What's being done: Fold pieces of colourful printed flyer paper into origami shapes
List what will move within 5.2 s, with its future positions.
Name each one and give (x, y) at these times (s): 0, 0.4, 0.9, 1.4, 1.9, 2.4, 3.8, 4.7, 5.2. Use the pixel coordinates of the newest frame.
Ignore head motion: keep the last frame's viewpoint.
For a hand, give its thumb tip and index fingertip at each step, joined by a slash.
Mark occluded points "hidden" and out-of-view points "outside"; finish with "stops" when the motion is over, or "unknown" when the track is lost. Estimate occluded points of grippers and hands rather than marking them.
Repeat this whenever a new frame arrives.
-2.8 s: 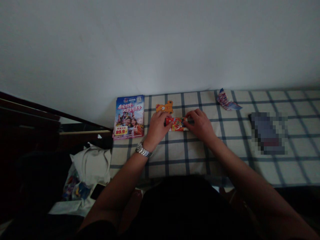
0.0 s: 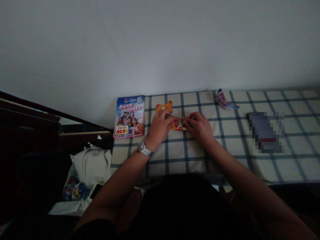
left hand: (172, 122)/(177, 119) (176, 126)/(181, 122) (177, 131)/(182, 124) (178, 130)/(184, 124) (179, 128)/(183, 124) (180, 128)/(183, 125) (181, 129)/(183, 124) (179, 121)/(181, 119) (178, 120)/(178, 117)

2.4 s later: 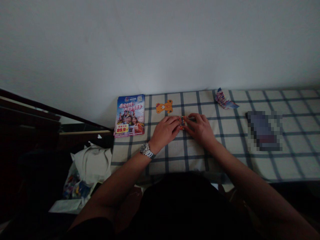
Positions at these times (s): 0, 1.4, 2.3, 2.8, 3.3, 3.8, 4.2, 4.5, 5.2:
left hand: (179, 127)/(183, 124) (181, 128)/(183, 123) (179, 120)/(181, 118) (178, 119)/(178, 116) (177, 119)/(176, 119) (175, 118)/(174, 120) (180, 125)/(175, 125) (181, 118)/(180, 120) (178, 116)/(177, 116)
right hand: (185, 127)/(183, 118) (184, 127)/(184, 118) (184, 127)/(184, 117) (184, 127)/(184, 118) (184, 128)/(183, 118) (187, 124)/(188, 121) (192, 120)/(194, 121) (191, 119)/(192, 120) (188, 115)/(189, 116)

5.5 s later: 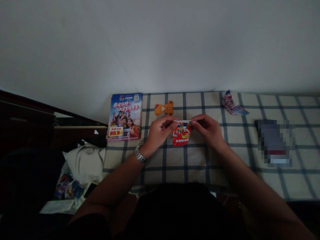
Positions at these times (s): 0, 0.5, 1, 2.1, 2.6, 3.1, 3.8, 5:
small red printed flyer paper: (182, 133) (181, 136) (181, 136) (182, 135) (183, 136) (181, 134) (185, 140) (185, 144)
left hand: (179, 123)/(178, 122) (178, 126)/(177, 125) (177, 126)/(176, 126) (177, 129)/(176, 129) (178, 129)/(176, 129) (176, 124)/(173, 125) (180, 128)/(176, 129) (182, 131)/(179, 133)
right hand: (191, 123)/(192, 123) (191, 125)/(192, 125) (191, 125)/(192, 126) (191, 126)/(193, 126) (191, 125)/(192, 125) (187, 127)/(188, 126) (186, 128)/(187, 129) (182, 132)/(183, 135)

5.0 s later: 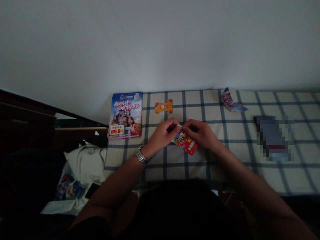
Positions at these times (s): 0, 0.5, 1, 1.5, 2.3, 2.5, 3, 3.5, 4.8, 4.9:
small red printed flyer paper: (186, 141) (185, 139) (185, 138) (184, 138) (182, 134) (180, 129) (180, 129) (184, 126) (183, 118) (183, 118)
left hand: (182, 127)/(179, 130) (181, 125)/(178, 129) (181, 125)/(178, 128) (180, 123)/(177, 127) (178, 120)/(174, 124) (173, 117)/(170, 121) (173, 117)/(171, 121) (167, 116)/(173, 114) (174, 121)/(170, 124) (174, 122)/(170, 125)
right hand: (182, 129)/(183, 132) (183, 128)/(183, 132) (184, 129)/(184, 134) (187, 130)/(187, 136) (190, 128)/(190, 134) (191, 125)/(186, 127) (191, 122)/(192, 128) (195, 119)/(195, 125) (192, 124)/(193, 127) (192, 125)/(193, 128)

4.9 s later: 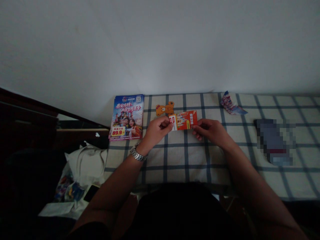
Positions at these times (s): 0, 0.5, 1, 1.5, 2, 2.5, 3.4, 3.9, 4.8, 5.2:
small red printed flyer paper: (183, 121) (186, 127) (185, 128) (186, 128) (184, 124) (181, 120) (181, 123) (182, 124) (180, 120) (179, 120)
left hand: (175, 124)/(171, 127) (177, 129)/(173, 131) (175, 123)/(173, 124) (176, 124)/(174, 122) (174, 124)/(173, 122) (174, 125)/(174, 122) (177, 134)/(180, 132) (177, 133)/(180, 132) (178, 131)/(179, 128) (180, 131)/(179, 126)
right hand: (193, 127)/(194, 130) (195, 123)/(195, 125) (193, 125)/(195, 128) (193, 124)/(195, 127) (195, 122)/(195, 118) (189, 129)/(185, 121) (186, 129)/(184, 126) (185, 131)/(184, 126) (185, 131)/(181, 127) (182, 131)/(180, 129)

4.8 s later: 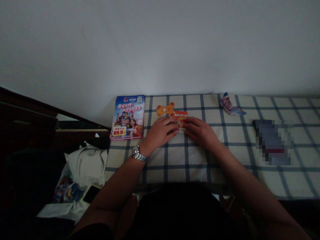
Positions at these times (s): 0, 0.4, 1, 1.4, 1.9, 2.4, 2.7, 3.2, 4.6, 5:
left hand: (178, 131)/(179, 128) (181, 132)/(179, 126) (176, 130)/(175, 123) (175, 131)/(184, 128) (172, 129)/(184, 125) (178, 133)/(183, 127) (179, 134)/(186, 130) (179, 130)/(183, 124) (173, 125)/(175, 122) (174, 126)/(175, 122)
right hand: (185, 132)/(182, 127) (183, 131)/(180, 129) (190, 128)/(183, 115) (193, 127)/(187, 116) (195, 129)/(187, 121) (194, 129)/(191, 126) (194, 128)/(191, 125) (192, 129)/(190, 128) (188, 127)/(187, 125) (183, 122)/(185, 121)

